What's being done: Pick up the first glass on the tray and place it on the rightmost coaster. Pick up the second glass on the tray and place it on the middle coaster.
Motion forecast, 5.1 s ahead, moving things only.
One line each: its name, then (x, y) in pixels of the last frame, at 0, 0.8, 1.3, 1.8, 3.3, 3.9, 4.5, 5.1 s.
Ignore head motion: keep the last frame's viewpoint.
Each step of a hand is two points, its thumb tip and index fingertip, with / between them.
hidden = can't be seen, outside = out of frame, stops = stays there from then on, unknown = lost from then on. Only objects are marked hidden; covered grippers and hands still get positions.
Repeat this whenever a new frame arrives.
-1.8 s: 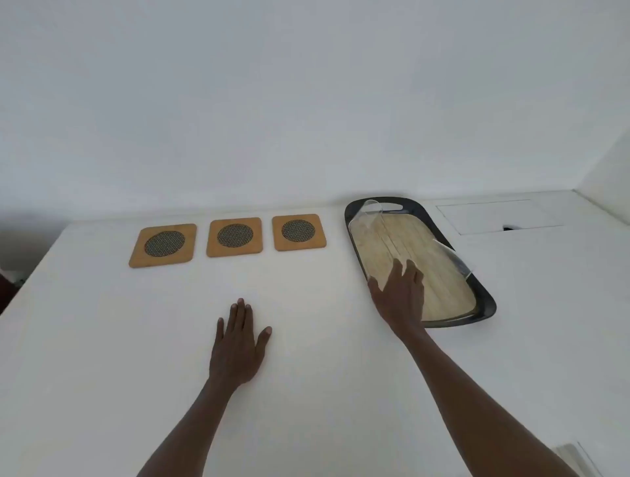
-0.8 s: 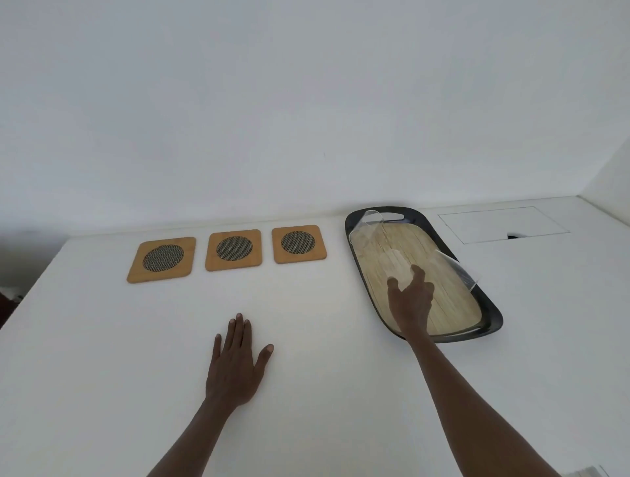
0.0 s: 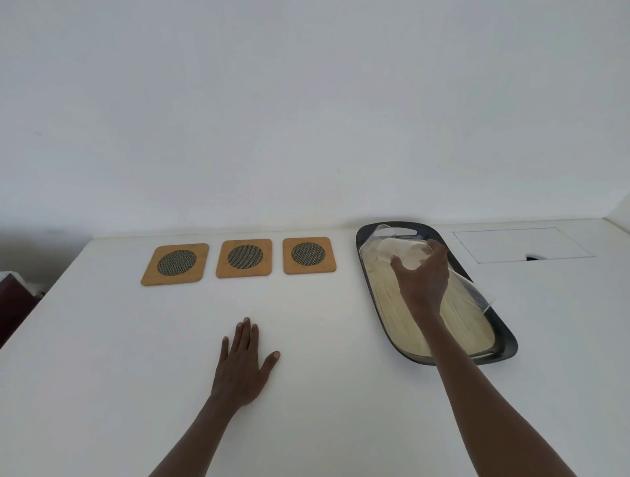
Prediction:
clear drinking glass: (404, 254) (392, 245) (343, 228) (312, 231) (308, 238) stops
left hand: (273, 352)/(249, 323) (272, 339)/(250, 314) (272, 329)/(249, 306) (273, 329)/(250, 306) (273, 329)/(250, 305) (291, 330)/(271, 307) (322, 331)/(299, 305) (324, 331)/(299, 306)
right hand: (395, 258)/(427, 244) (377, 251)/(406, 226) (334, 232)/(359, 208) (303, 230)/(324, 209) (321, 234)/(340, 227) (401, 268)/(410, 261) (455, 297)/(473, 280) (457, 312)/(473, 288)

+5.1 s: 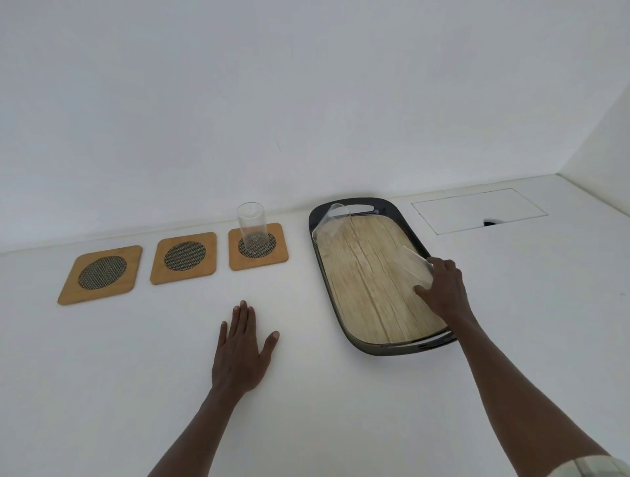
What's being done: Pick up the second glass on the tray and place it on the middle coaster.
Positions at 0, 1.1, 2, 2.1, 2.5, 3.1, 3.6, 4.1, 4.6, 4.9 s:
clear drinking glass: (416, 268) (378, 234) (319, 234) (303, 233) (242, 227) (185, 229) (172, 237) stops
left hand: (273, 333)/(246, 307) (274, 333)/(246, 307) (213, 334)/(187, 310) (198, 337)/(171, 313) (170, 337)/(146, 316) stops
right hand: (415, 292)/(430, 264) (370, 247)/(402, 226) (307, 244)/(340, 208) (289, 244)/(324, 206) (227, 240)/(255, 200) (171, 240)/(189, 203) (159, 241)/(176, 206) (160, 244)/(178, 208) (157, 246)/(180, 211) (155, 231)/(189, 209)

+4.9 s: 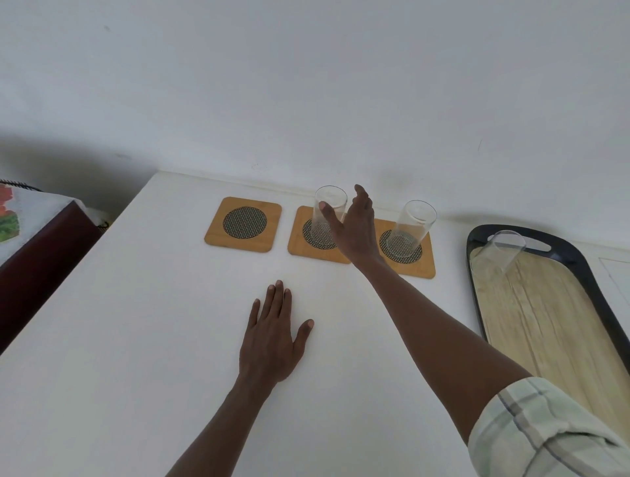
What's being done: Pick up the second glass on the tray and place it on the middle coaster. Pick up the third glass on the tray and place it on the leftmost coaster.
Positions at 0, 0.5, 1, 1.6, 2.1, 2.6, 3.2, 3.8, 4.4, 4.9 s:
clear drinking glass: (498, 254) (498, 254) (498, 254) (498, 254) (498, 254) (498, 254) (504, 250) (521, 254) (566, 265) (584, 266)
left hand: (307, 319)/(284, 288) (305, 320)/(283, 289) (343, 334)/(317, 295) (417, 346)/(387, 302) (421, 339)/(393, 299) stops
right hand: (322, 205)/(356, 189) (377, 248)/(379, 246) (503, 297)/(495, 299) (577, 329)/(568, 335) (581, 318)/(571, 336) (514, 264)/(529, 262) (481, 249)/(515, 261) (501, 258)/(527, 272) (552, 271)/(588, 268) (570, 274)/(623, 271)

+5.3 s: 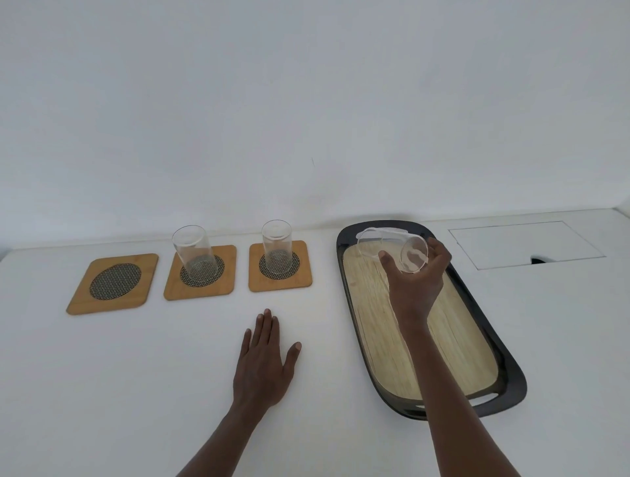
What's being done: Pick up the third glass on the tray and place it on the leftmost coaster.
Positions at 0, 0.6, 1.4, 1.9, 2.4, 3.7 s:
clear drinking glass: (392, 249) (381, 254) (265, 268) (153, 276) (92, 263) (86, 264)
left hand: (294, 343)/(271, 315) (293, 347)/(271, 317) (141, 378)/(124, 352) (83, 374)/(63, 350) stops
right hand: (384, 253)/(424, 241) (369, 264)/(408, 240) (249, 282)/(295, 239) (136, 292)/(180, 247) (74, 277)/(111, 234) (56, 270)/(107, 232)

